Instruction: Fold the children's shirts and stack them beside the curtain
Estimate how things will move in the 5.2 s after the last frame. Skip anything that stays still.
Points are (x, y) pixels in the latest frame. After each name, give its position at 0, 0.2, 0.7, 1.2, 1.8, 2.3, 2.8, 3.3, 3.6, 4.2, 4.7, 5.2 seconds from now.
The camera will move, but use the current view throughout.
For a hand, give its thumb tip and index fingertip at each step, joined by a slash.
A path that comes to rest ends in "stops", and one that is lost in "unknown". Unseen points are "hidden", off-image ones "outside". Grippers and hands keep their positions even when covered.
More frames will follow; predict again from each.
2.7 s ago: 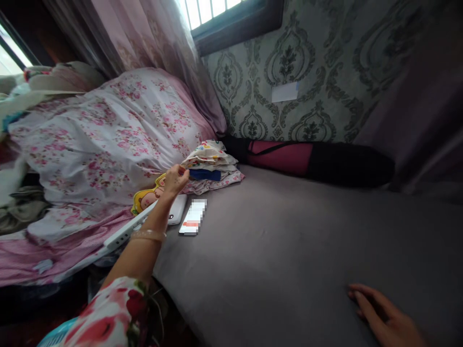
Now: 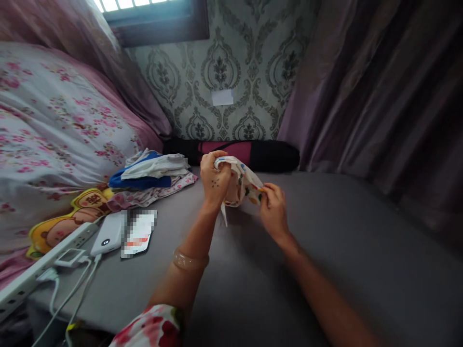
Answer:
white children's shirt with colorful letter print: (239, 183) (252, 186) (285, 227) (281, 231) (275, 224) (282, 226) (280, 224) (284, 199) (277, 181) (265, 178) (270, 177) (281, 278)
left hand: (224, 162)/(227, 157) (214, 169)/(219, 156) (252, 206)/(250, 208) (260, 205)/(259, 211) (249, 208)/(251, 204) (249, 198)/(247, 205) (249, 192)/(250, 198) (245, 167)/(246, 167) (230, 127)/(232, 117) (231, 121)/(234, 118) (224, 121)/(226, 113) (149, 70)/(180, 62)
right hand: (265, 193)/(259, 188) (291, 178)/(283, 176) (322, 211)/(322, 217) (295, 216)/(289, 206) (284, 204)/(286, 213) (291, 203)/(292, 208) (291, 209)/(295, 214) (317, 171)/(312, 170) (362, 134)/(348, 124) (323, 124)/(315, 124) (350, 127)/(343, 117) unknown

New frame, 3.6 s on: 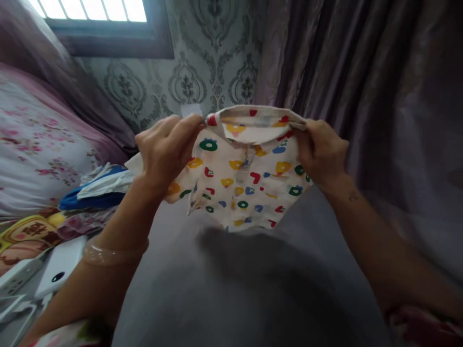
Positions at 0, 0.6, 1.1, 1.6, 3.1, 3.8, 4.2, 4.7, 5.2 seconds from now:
white children's shirt with colorful letter print: (242, 175) (234, 175) (237, 173) (245, 231) (234, 239) stops
left hand: (200, 134)/(201, 126) (201, 129)/(203, 128) (195, 130)/(196, 123) (143, 97)/(160, 89) (210, 192)/(212, 193) (198, 194)/(190, 200) (196, 193)/(193, 192) (222, 197)/(220, 192) (224, 198)/(222, 192)
right hand: (289, 137)/(283, 131) (268, 131)/(265, 131) (282, 132)/(280, 126) (327, 103)/(310, 102) (243, 191)/(244, 192) (241, 188)/(243, 189) (246, 185)/(248, 193) (270, 195)/(270, 197) (247, 192)/(246, 190)

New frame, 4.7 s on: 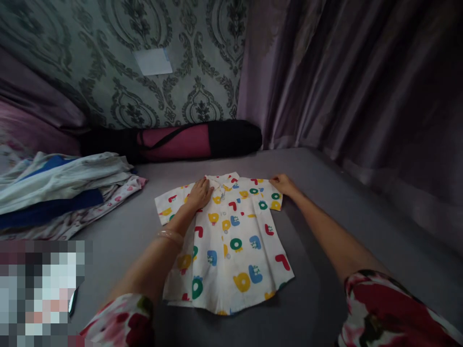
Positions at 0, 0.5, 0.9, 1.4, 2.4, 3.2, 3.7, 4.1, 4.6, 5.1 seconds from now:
left hand: (212, 188)/(209, 181) (214, 189)/(211, 180) (215, 188)/(212, 180) (165, 196)/(154, 200) (159, 214)/(153, 221) (172, 268)/(165, 279) (178, 269)/(178, 255) (169, 276)/(172, 263) (163, 255)/(158, 266) (165, 211)/(164, 211)
right hand: (270, 181)/(270, 182) (242, 181)/(241, 177) (229, 185)/(234, 176) (258, 186)/(261, 180) (280, 197)/(277, 199) (279, 257)/(283, 259) (281, 250)/(282, 253) (283, 256)/(276, 247) (281, 252)/(282, 258) (239, 235)/(238, 216)

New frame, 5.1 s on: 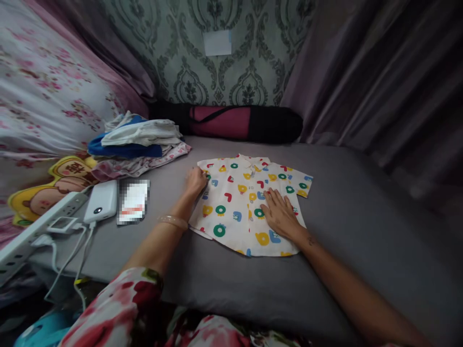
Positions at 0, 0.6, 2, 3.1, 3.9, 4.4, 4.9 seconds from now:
left hand: (205, 173)/(204, 174) (235, 198)/(234, 186) (235, 196)/(235, 185) (223, 232)/(223, 213) (292, 190)/(291, 191) (317, 184)/(306, 179) (307, 174)/(304, 175)
right hand: (263, 206)/(265, 192) (264, 207)/(265, 193) (266, 201)/(266, 187) (250, 262)/(249, 234) (300, 214)/(300, 219) (298, 224)/(299, 231) (295, 225)/(296, 231)

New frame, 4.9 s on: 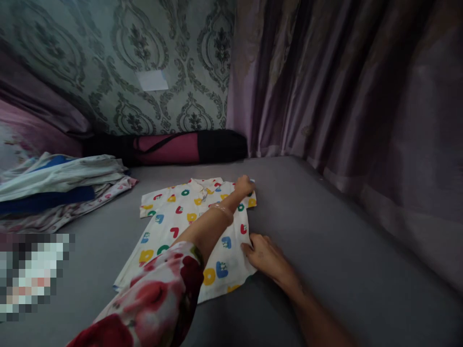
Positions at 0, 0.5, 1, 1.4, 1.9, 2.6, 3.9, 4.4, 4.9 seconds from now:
white children's shirt with colorful letter print: (195, 227) (197, 234) (196, 237) (187, 234) stops
left hand: (255, 187)/(253, 188) (222, 180)/(217, 181) (212, 188)/(204, 186) (216, 209)/(219, 202) (233, 270)/(234, 245) (224, 260)/(225, 241) (194, 244)/(204, 234) (161, 228)/(164, 223) (149, 234)/(145, 238)
right hand: (244, 245)/(248, 250) (235, 249)/(236, 248) (233, 273)/(221, 265) (234, 223)/(228, 224) (215, 197)/(221, 189) (214, 188)/(221, 180) (212, 242)/(220, 223) (206, 283)/(210, 269) (199, 194)/(203, 186)

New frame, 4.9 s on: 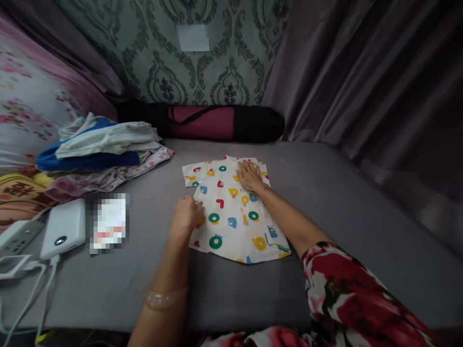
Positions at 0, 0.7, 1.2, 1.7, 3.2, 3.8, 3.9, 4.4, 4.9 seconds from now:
white children's shirt with colorful letter print: (233, 207) (231, 210) (234, 204) (236, 210) (244, 210) stops
left hand: (200, 203)/(195, 206) (200, 210)/(195, 214) (202, 213)/(200, 218) (206, 214)/(201, 216) (227, 228)/(226, 205) (229, 231)/(229, 207) (231, 226)/(230, 209) stops
right hand: (238, 172)/(240, 164) (213, 169)/(211, 168) (184, 178)/(186, 173) (201, 163)/(199, 169) (218, 175)/(220, 167) (217, 167)/(217, 161) (217, 166)/(218, 160) (220, 171)/(222, 162) (226, 172)/(228, 164)

